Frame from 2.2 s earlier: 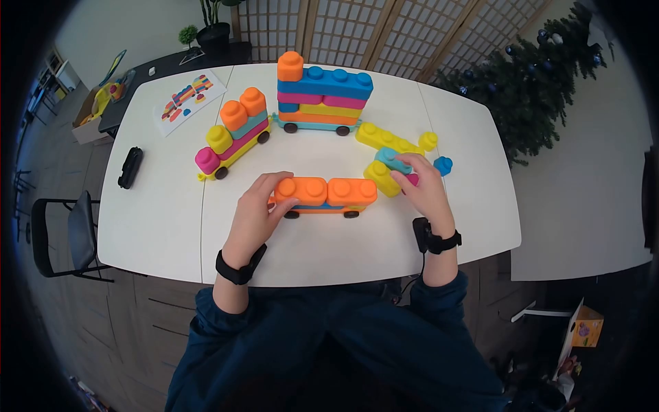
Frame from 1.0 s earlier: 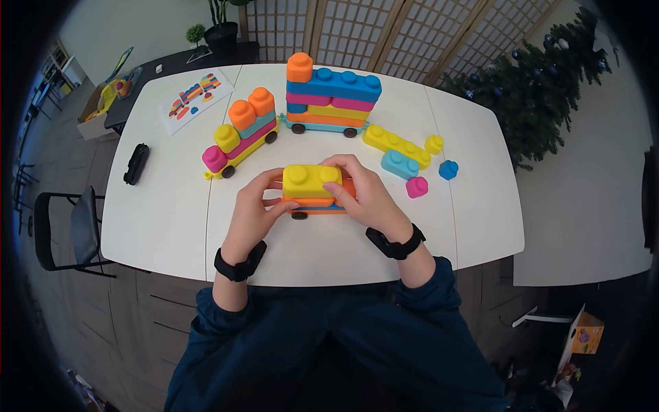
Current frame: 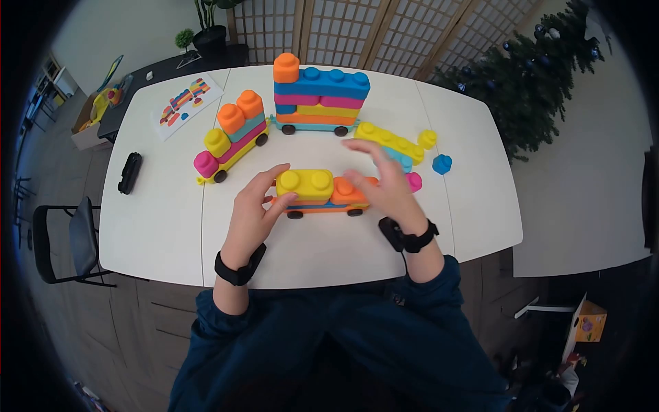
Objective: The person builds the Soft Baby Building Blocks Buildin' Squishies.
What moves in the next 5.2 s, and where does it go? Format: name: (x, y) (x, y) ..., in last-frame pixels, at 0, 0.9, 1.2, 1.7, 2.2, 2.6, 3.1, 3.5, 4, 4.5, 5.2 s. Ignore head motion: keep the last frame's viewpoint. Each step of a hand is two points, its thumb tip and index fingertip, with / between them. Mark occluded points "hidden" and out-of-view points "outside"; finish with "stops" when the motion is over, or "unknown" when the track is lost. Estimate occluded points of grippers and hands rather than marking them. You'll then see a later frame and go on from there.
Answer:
yellow one-stud block: (427, 139) (396, 136) (342, 180) stops
blue one-stud block: (442, 164) (442, 164) (442, 164) (442, 164) (442, 164) (440, 162) (409, 155) (369, 179) (367, 179) (366, 178) (369, 191)
right hand: (345, 170)/(352, 148) (393, 138)/(401, 125) (344, 183)/(343, 166) (338, 187)/(339, 166) (351, 181)/(351, 159) (433, 161)/(440, 143) (408, 163)/(414, 137) (363, 193)/(363, 164) (359, 192)/(365, 163) (359, 192)/(367, 160) (414, 150)/(418, 143)

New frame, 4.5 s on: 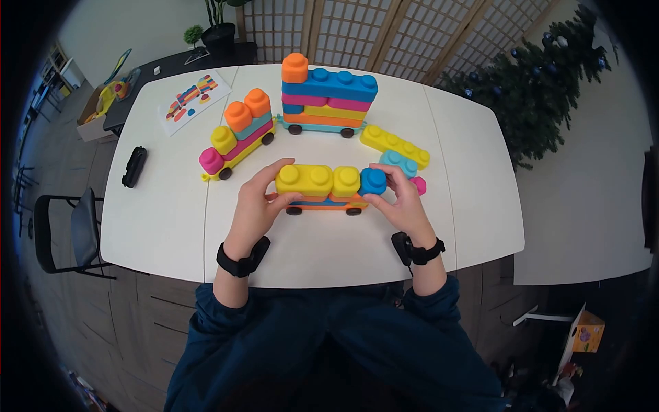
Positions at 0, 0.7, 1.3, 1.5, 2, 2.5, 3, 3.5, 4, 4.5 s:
long yellow four-stud block: (395, 145) (395, 145) (379, 138) (345, 166) (339, 172) (339, 172) (340, 182) stops
light blue two-stud block: (398, 163) (398, 163) (398, 163) (398, 163) (398, 163) (398, 163) (398, 163) (409, 128) (347, 154) (346, 159)
left hand: (297, 192)/(291, 157) (303, 188)/(294, 151) (277, 167)/(270, 127) (281, 163)/(276, 128) (290, 166)/(289, 144) (292, 169)/(291, 147) (298, 173)/(291, 142) stops
right hand: (364, 194)/(372, 163) (420, 154)/(424, 147) (419, 151)/(422, 139) (394, 161)/(393, 147) (384, 172)/(386, 156) (381, 172)/(383, 158) (403, 152)/(409, 139) (409, 142)/(416, 125) (359, 166)/(354, 135) (358, 173)/(352, 140)

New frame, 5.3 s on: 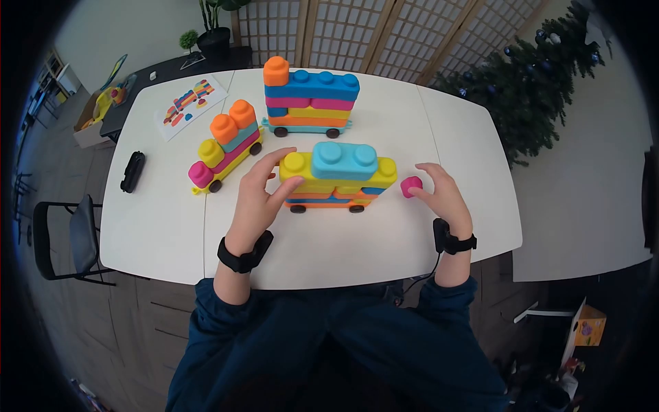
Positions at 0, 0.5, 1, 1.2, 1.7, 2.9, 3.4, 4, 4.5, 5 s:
yellow two-stud block: (312, 190) (312, 190) (312, 190) (312, 190) (313, 191) (389, 121) (393, 122) stops
yellow one-stud block: (348, 191) (348, 191) (348, 191) (348, 191) (349, 191) (414, 143) (418, 144) stops
blue one-stud block: (372, 191) (372, 191) (372, 191) (372, 191) (374, 193) (431, 155) stops
long yellow four-stud block: (338, 182) (338, 182) (338, 182) (338, 182) (340, 185) (409, 129) (413, 131) stops
light blue two-stud block: (344, 161) (344, 161) (344, 161) (344, 161) (344, 161) (421, 113) (426, 115) stops
pink one-stud block: (411, 186) (416, 169) (392, 164) (392, 164) (390, 165) (449, 135) (453, 137) stops
block wagon with orange base: (328, 201) (328, 201) (328, 201) (328, 201) (328, 202) (391, 149) stops
block wagon with light blue base: (310, 107) (310, 107) (310, 107) (310, 107) (310, 107) (316, 106) (330, 106) (324, 106) stops
block wagon with yellow base: (228, 153) (228, 153) (228, 153) (228, 153) (228, 153) (228, 153) (228, 153) (242, 142) stops
right hand: (413, 186)/(417, 164) (414, 176)/(420, 158) (383, 175)/(392, 148) (381, 175)/(390, 150) (366, 203)/(367, 173) (416, 163)/(425, 147) (420, 164)/(428, 148) (420, 165)/(429, 149) (429, 173)/(444, 154) (487, 232)/(484, 231)

